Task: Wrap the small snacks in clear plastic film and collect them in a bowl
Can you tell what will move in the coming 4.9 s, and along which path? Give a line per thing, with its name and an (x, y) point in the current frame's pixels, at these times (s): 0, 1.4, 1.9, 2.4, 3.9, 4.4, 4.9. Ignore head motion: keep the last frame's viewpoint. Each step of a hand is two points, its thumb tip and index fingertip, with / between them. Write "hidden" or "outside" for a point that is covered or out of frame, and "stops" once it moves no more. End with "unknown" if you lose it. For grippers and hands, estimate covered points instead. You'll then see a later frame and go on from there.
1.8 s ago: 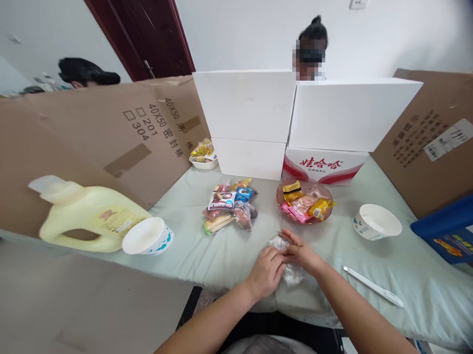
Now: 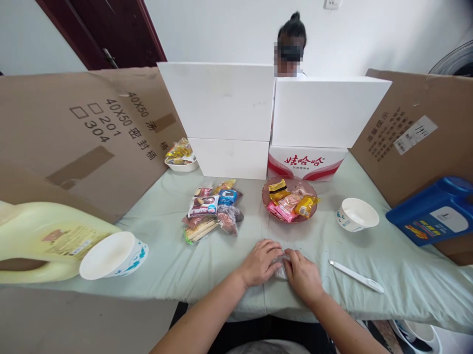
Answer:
clear plastic film: (282, 265) (350, 213) hidden hidden hidden hidden hidden
clear plastic film: (228, 221) (228, 221) (228, 221) (228, 221) (282, 262) (284, 267) (286, 264)
reddish-brown snack packet: (228, 220) (228, 220) (228, 220) (228, 220) (282, 263) (281, 269) (292, 263)
white utility knife: (358, 277) (358, 277) (358, 277) (358, 277) (308, 263) (353, 279) (353, 279)
left hand: (279, 264)/(285, 256) (270, 255)/(277, 256) (273, 256)/(277, 255) (269, 257)/(276, 253) (268, 271)/(273, 260) (270, 262)/(275, 262) (259, 293)/(268, 294)
right hand: (287, 260)/(283, 254) (348, 206)/(349, 202) (356, 198)/(355, 208) (349, 207)/(348, 212) (312, 266)/(305, 263) (292, 272)/(287, 258) (315, 288)/(310, 281)

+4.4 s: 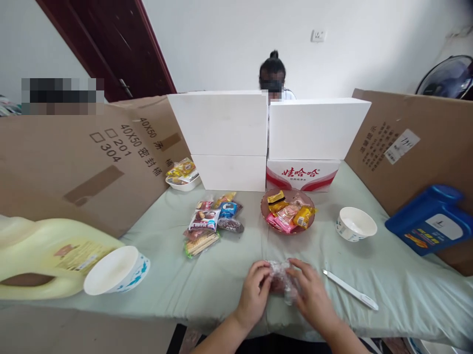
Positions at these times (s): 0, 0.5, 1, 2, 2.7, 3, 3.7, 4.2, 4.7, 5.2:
clear plastic film: (282, 279) (283, 275) (284, 273) (280, 288) (276, 285) (282, 289) (276, 269) (275, 268) (271, 270) (277, 268)
reddish-brown snack packet: (279, 281) (289, 274) (288, 271) (272, 212) (270, 204) stops
left hand: (268, 274)/(273, 274) (256, 306)/(266, 307) (263, 275)/(270, 269) (272, 220)/(275, 205) (248, 269)/(253, 264) (240, 333)/(256, 327) (243, 262)/(247, 265) (241, 255)/(243, 255) (294, 296)/(295, 267) (289, 294)/(287, 257)
right hand: (290, 284)/(285, 270) (312, 299)/(306, 292) (305, 282)/(298, 277) (299, 275)/(293, 265) (309, 296)/(303, 277) (326, 330)/(312, 312) (304, 272)/(305, 280) (305, 255)/(302, 252) (304, 251)/(305, 250) (284, 284)/(285, 255)

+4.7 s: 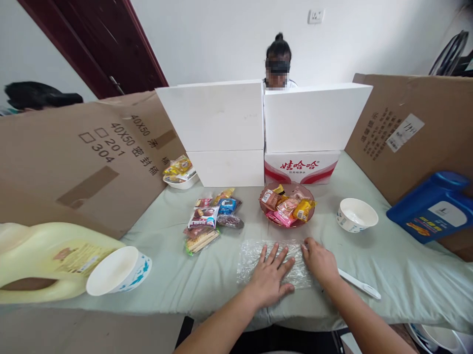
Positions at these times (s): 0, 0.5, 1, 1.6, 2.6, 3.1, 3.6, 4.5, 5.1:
clear plastic film: (273, 264) (278, 262) (278, 265) (282, 270) (280, 263) (280, 272) (293, 286) (283, 273) (295, 277)
left hand: (296, 289)/(297, 260) (292, 287)/(289, 251) (247, 292)/(252, 278) (237, 281)/(242, 285) (280, 275)/(281, 253) (267, 277)/(267, 259) (297, 334)/(302, 299) (282, 301)/(287, 293) (284, 265)/(287, 266)
right hand: (306, 244)/(307, 243) (287, 277)/(286, 249) (301, 280)/(297, 255) (327, 303)/(320, 302) (284, 281)/(283, 254) (318, 317)/(311, 289) (323, 315)/(312, 316) (284, 254)/(286, 257) (298, 256)/(298, 249)

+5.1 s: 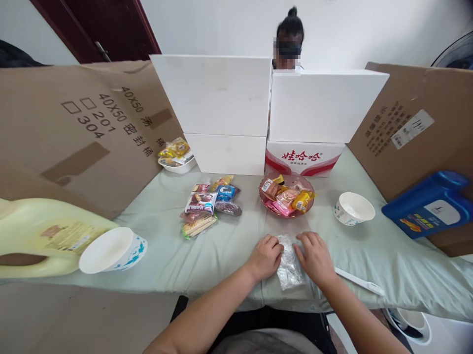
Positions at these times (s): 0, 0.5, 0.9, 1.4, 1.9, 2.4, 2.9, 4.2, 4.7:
clear plastic film: (290, 264) (287, 266) (287, 267) (285, 273) (280, 255) (281, 254) (279, 254) hidden hidden
white utility knife: (358, 281) (358, 281) (358, 281) (358, 281) (358, 281) (358, 281) (358, 281) (358, 281) (333, 273)
left hand: (279, 252)/(282, 253) (288, 263)/(291, 253) (285, 260)/(290, 246) (283, 258)/(292, 252) (271, 250)/(286, 239) (282, 260)/(282, 262) (276, 261)/(281, 256) (264, 265)/(269, 254) (199, 200)/(190, 190)
right hand: (294, 245)/(294, 238) (300, 301)/(287, 283) (294, 298)/(285, 286) (296, 299)/(283, 293) (285, 248)/(282, 246) (283, 245)/(281, 243) (287, 258)/(276, 252) (349, 200)/(346, 203) unknown

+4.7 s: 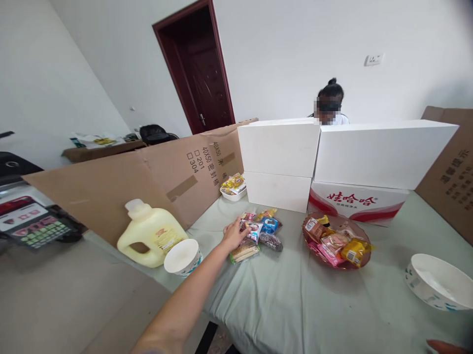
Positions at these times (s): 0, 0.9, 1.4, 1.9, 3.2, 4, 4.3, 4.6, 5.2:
clear plastic film: (251, 231) (313, 310) (313, 304) (320, 316) (329, 344) (336, 308) (336, 313) (332, 330) (337, 336)
white and brown snack packet: (251, 231) (311, 309) (311, 303) (326, 307) (339, 341) (336, 314) (335, 314) (334, 316) (345, 280)
white utility knife: outside (360, 331) outside outside stops
left hand: (249, 228)/(243, 217) (301, 321)/(302, 306) (305, 313)/(305, 284) (281, 282)/(280, 284) (292, 304)/(299, 304) (323, 340)/(327, 310) outside outside (307, 326)/(316, 301)

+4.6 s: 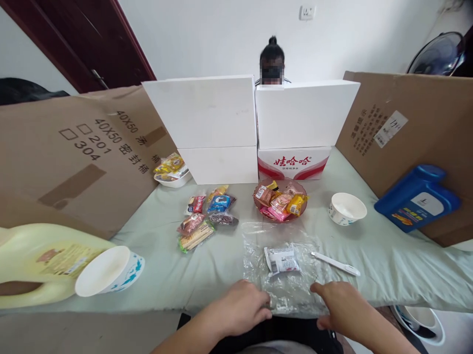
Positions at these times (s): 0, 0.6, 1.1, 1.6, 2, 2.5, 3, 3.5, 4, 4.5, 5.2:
clear plastic film: (282, 269) (286, 271) (284, 268) (268, 275) (271, 275) (270, 270) (269, 265) stops
white and brown snack packet: (282, 260) (287, 230) (282, 182) (287, 182) stops
left hand: (270, 300)/(266, 300) (263, 275)/(269, 254) (263, 274)/(269, 253) (255, 282)/(260, 251) (245, 285)/(251, 265) (227, 321)/(240, 299) (231, 264)/(232, 253) (234, 248)/(229, 235) (230, 250)/(237, 242) (242, 256)/(249, 250) (269, 280)/(275, 254)
right hand: (318, 304)/(310, 287) (296, 240)/(286, 220) (283, 186)/(275, 179) (278, 295)/(273, 249) (285, 251)/(289, 230) (319, 323)/(302, 286) (307, 269)/(303, 262) (304, 254)/(302, 246) (302, 255)/(301, 246) (303, 252)/(301, 244) (281, 277)/(278, 249)

